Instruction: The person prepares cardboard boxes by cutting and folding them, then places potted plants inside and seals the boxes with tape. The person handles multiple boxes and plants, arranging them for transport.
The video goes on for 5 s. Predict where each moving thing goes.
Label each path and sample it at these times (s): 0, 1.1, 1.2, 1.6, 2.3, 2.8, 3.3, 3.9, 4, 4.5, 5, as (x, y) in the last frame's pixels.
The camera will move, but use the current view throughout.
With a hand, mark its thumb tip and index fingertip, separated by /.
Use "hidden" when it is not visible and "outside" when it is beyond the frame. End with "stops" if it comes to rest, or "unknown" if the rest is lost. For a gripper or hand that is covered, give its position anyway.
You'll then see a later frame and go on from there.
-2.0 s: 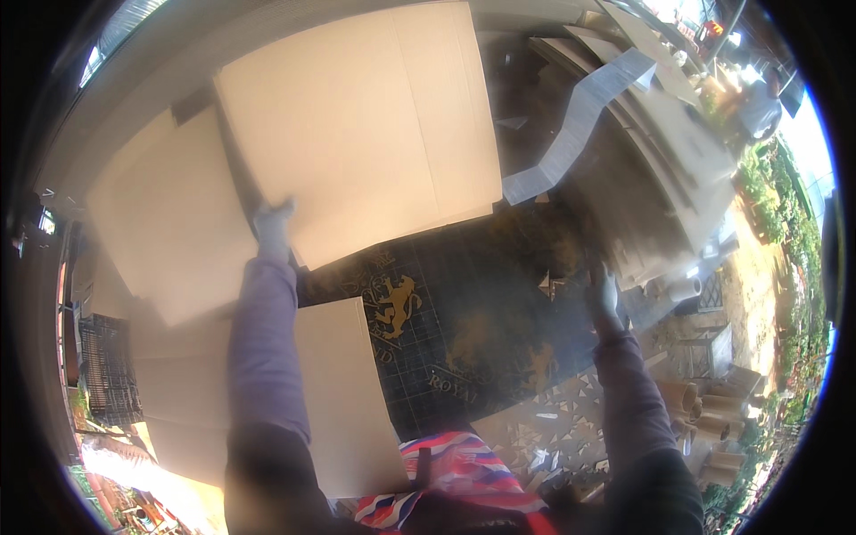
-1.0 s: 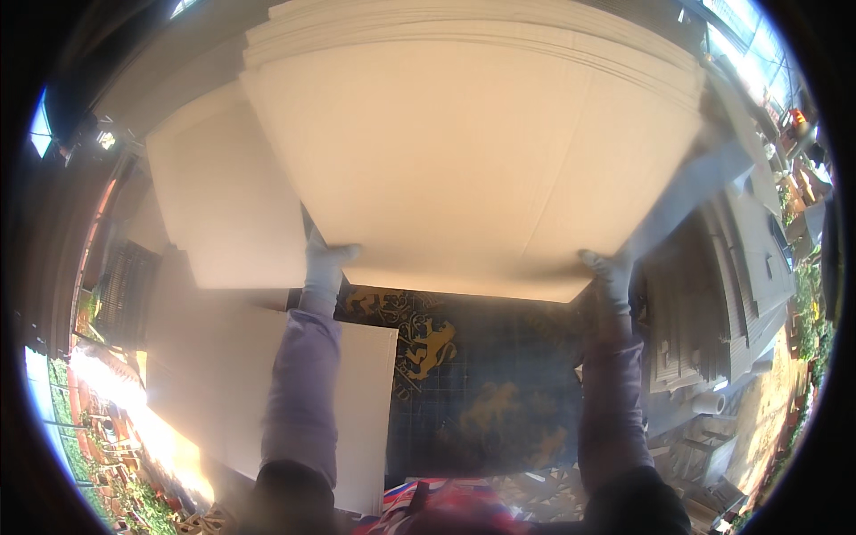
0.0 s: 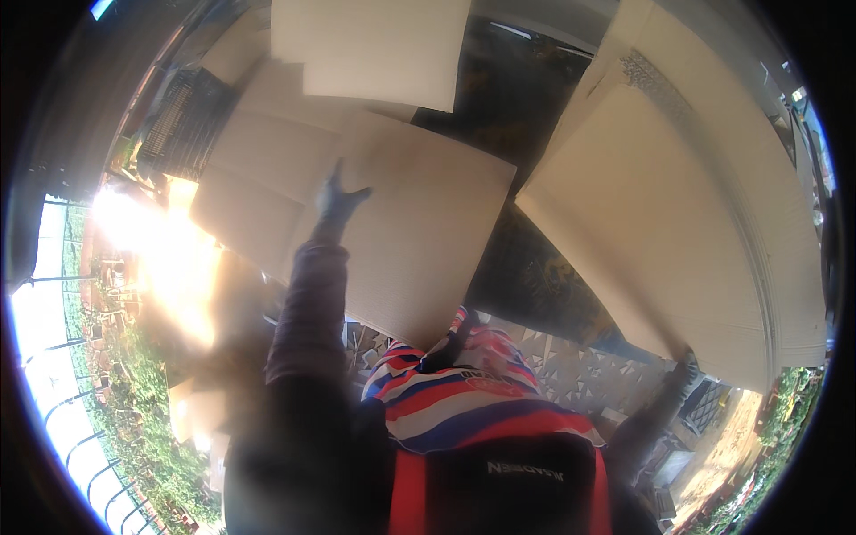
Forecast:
thick stack of creased cardboard sheets: (649, 234) (643, 285) (641, 283) (646, 271) (487, 254) stops
thin stack of plain cardboard sheets: (408, 227) (405, 202) (389, 185) (302, 59) (271, 16) (383, 25) outside outside stops
left hand: (375, 199)/(343, 165) (314, 222)/(311, 220) (295, 216)/(297, 214) (246, 157)/(250, 159) (241, 97)/(246, 95) (322, 84)/(321, 80) (285, 15)/(279, 7) (356, 64)/(349, 68) (357, 51)/(353, 61) (359, 59)/(355, 57) (348, 67)/(351, 70)
right hand: (701, 344)/(712, 339) (635, 400)/(640, 399) (636, 400)/(640, 397) (643, 395)/(656, 388) (600, 262)/(627, 262) (455, 62)/(464, 54) outside (421, 28)/(430, 21) (421, 23)/(431, 16) (411, 44)/(437, 30) (402, 63)/(436, 49)

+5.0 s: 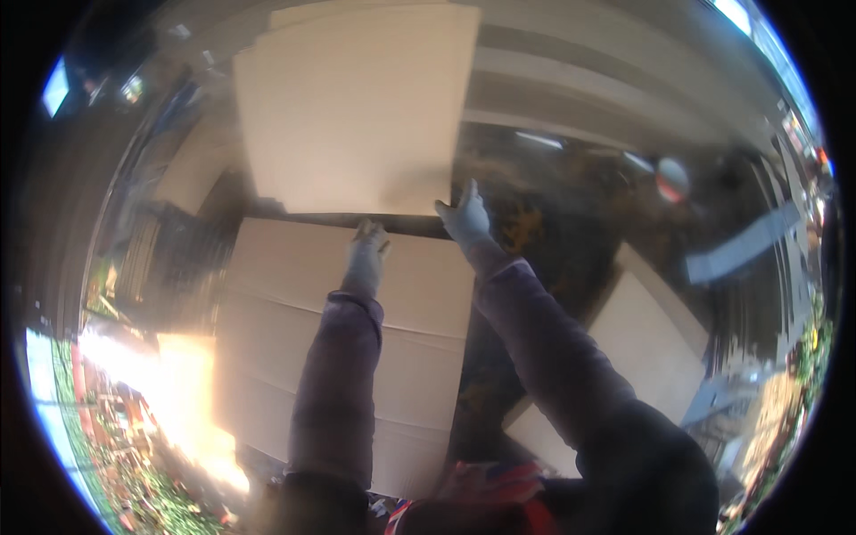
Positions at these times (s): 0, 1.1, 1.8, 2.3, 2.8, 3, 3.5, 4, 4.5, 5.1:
thick stack of creased cardboard sheets: (635, 348) (634, 380) (615, 326) (750, 379) (773, 430) (775, 441) (785, 433) (772, 382) (759, 362) (754, 373)
left hand: (373, 224)/(368, 220) (527, 368)/(512, 353) (486, 362)/(479, 336) (707, 394)/(703, 356) (768, 444)/(774, 415) (756, 462)/(756, 452) (775, 440)/(773, 438) (771, 384)/(769, 382) (759, 377)/(757, 374) (757, 389)/(755, 388)
right hand: (438, 210)/(471, 185) (659, 441)/(662, 432) (656, 403)/(680, 372) (691, 478)/(698, 461) (726, 480)/(726, 473) (737, 478)/(738, 471) (760, 461)/(759, 453) (749, 448)/(744, 448) (763, 437)/(760, 437) (758, 386)/(759, 383)

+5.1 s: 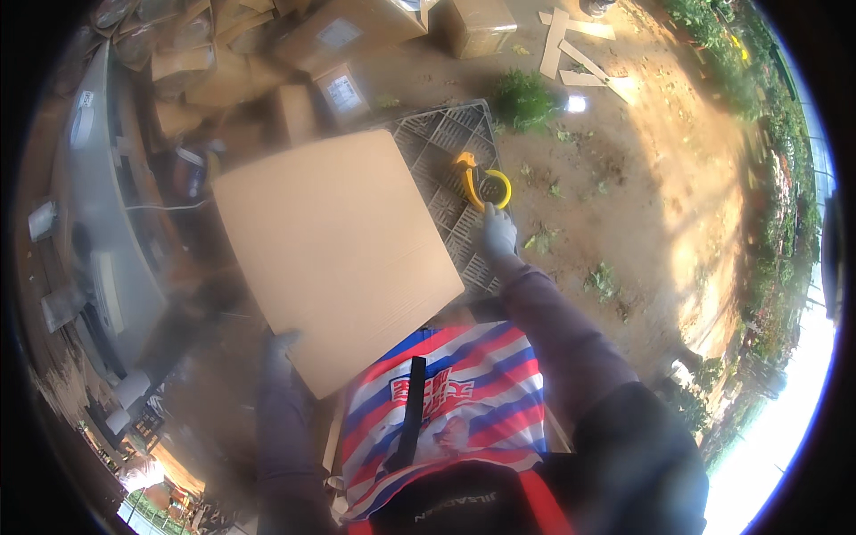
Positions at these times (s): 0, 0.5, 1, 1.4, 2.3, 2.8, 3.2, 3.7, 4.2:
thick stack of creased cardboard sheets: (337, 254) (371, 253) (422, 227) (447, 268) stops
yellow tape dispenser: (484, 185) (496, 180) (463, 157) (449, 174) stops
leafy plant in plastic-wrapped pot: (538, 102) (538, 102) (538, 102) (538, 102) (543, 112) (588, 203) (558, 168) (443, 222) (435, 228)
left hand: (300, 330)/(301, 324) (326, 343)/(326, 340) (369, 291)/(358, 285) (495, 254)/(498, 240) (503, 250)/(501, 233) (524, 301)/(528, 285) (509, 350)/(518, 339) (500, 318)/(498, 313) (474, 290)/(473, 265)
right hand: (473, 228)/(485, 214) (499, 203)/(506, 198) (480, 186)/(479, 172) (495, 169)/(501, 148) (575, 115)/(579, 113) (572, 221)/(564, 216) (560, 206)/(551, 199) (488, 243)/(508, 217) (506, 258)/(503, 261)

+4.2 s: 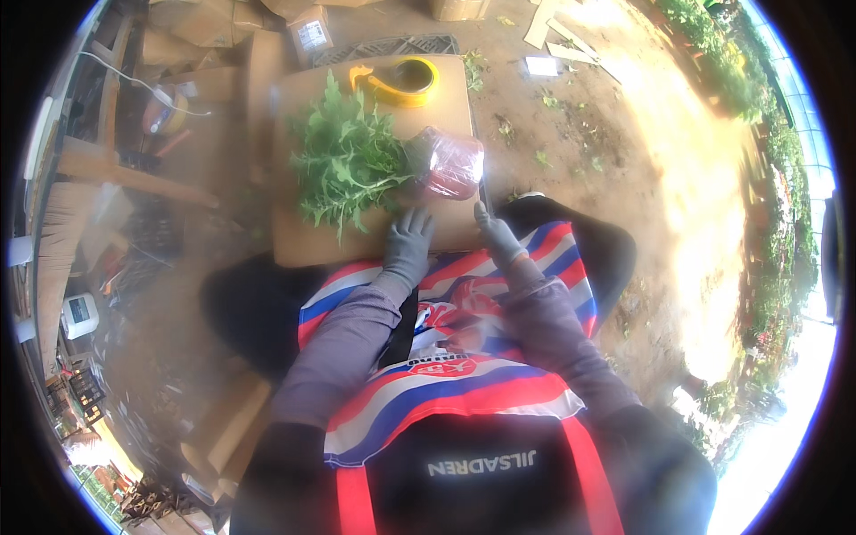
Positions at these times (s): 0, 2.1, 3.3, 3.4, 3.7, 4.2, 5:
yellow tape dispenser: (399, 82) (399, 82) (467, 94) (467, 91) (471, 76) (490, 204) (436, 86)
leafy plant in plastic-wrapped pot: (385, 163) (379, 187) (335, 130) (335, 129) (337, 127) (337, 109) (286, 160)
single cardboard wrapping sheet: (381, 181) (361, 166) (349, 172) (349, 170) (349, 167) (349, 153) (316, 193)
left hand: (432, 253)/(432, 216) (425, 215)/(424, 195) (433, 148)/(427, 114) (432, 152)/(429, 116) (429, 145)/(428, 118) (426, 146)/(422, 111) (389, 177)/(374, 122)
right hand: (475, 206)/(473, 219) (463, 195)/(453, 148) (456, 123)/(450, 119) (457, 119)/(450, 114) (474, 47)/(471, 51) (489, 188)/(500, 171) (435, 124)/(423, 108)

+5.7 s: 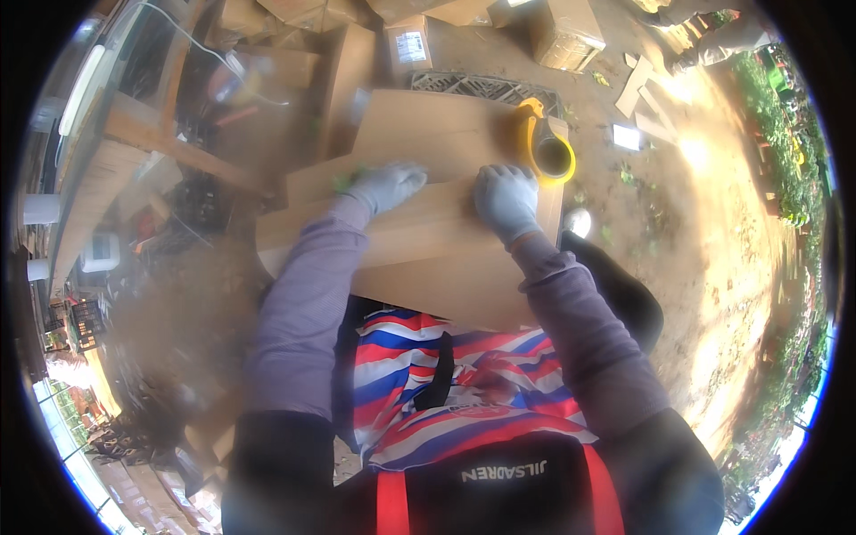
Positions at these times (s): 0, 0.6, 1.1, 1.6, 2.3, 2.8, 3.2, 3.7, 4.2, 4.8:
yellow tape dispenser: (546, 144) (546, 144) (546, 144) (546, 144) (544, 138) (523, 199) (527, 258) (557, 253) (556, 196) (558, 258)
single cardboard wrapping sheet: (395, 221) (395, 201) (370, 214) (378, 225) (391, 234) (397, 238) (400, 204) (422, 235) (412, 218) (434, 225)
left hand: (429, 186)/(422, 178) (381, 161)/(358, 165) (462, 179)/(461, 175) (460, 218)/(453, 158) (470, 250)/(465, 190) (478, 240)/(470, 188) (454, 187)/(449, 158) (469, 202)/(465, 202) (486, 247)/(499, 177) (491, 205)/(492, 181)
right hand: (486, 180)/(486, 185) (480, 148)/(481, 135) (477, 159)/(481, 167) (488, 169)/(486, 174) (531, 160)/(530, 125) (523, 164)/(542, 147) (531, 280)/(554, 252) (559, 287)/(587, 259) (572, 176)/(574, 163) (557, 282)/(586, 260)

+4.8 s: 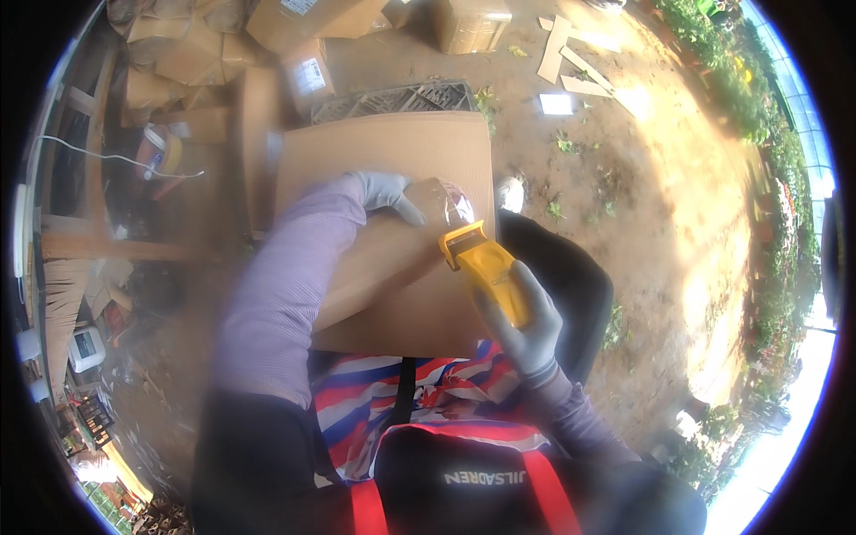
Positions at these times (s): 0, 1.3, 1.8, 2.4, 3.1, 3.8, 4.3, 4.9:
yellow tape dispenser: (487, 274) (393, 235) (339, 258) (377, 277) (448, 269) (454, 290) stops
single cardboard wrapping sheet: (364, 261) (337, 254) (346, 238) (344, 252) (341, 240) (345, 246) (352, 234) (284, 198)
left hand: (413, 227)/(414, 197) (311, 173)/(345, 180) (292, 179)/(296, 181) (358, 300)/(319, 228) (364, 251)/(335, 202) (387, 231)/(383, 190) (277, 325)/(235, 328) (184, 331)/(192, 341)
right hand: (493, 298)/(520, 267) (419, 276)/(424, 224) (369, 295)/(356, 252) (400, 310)/(393, 273) (433, 288)/(437, 264) (399, 106)/(393, 120) (431, 116)/(448, 114) (443, 157)/(436, 133)

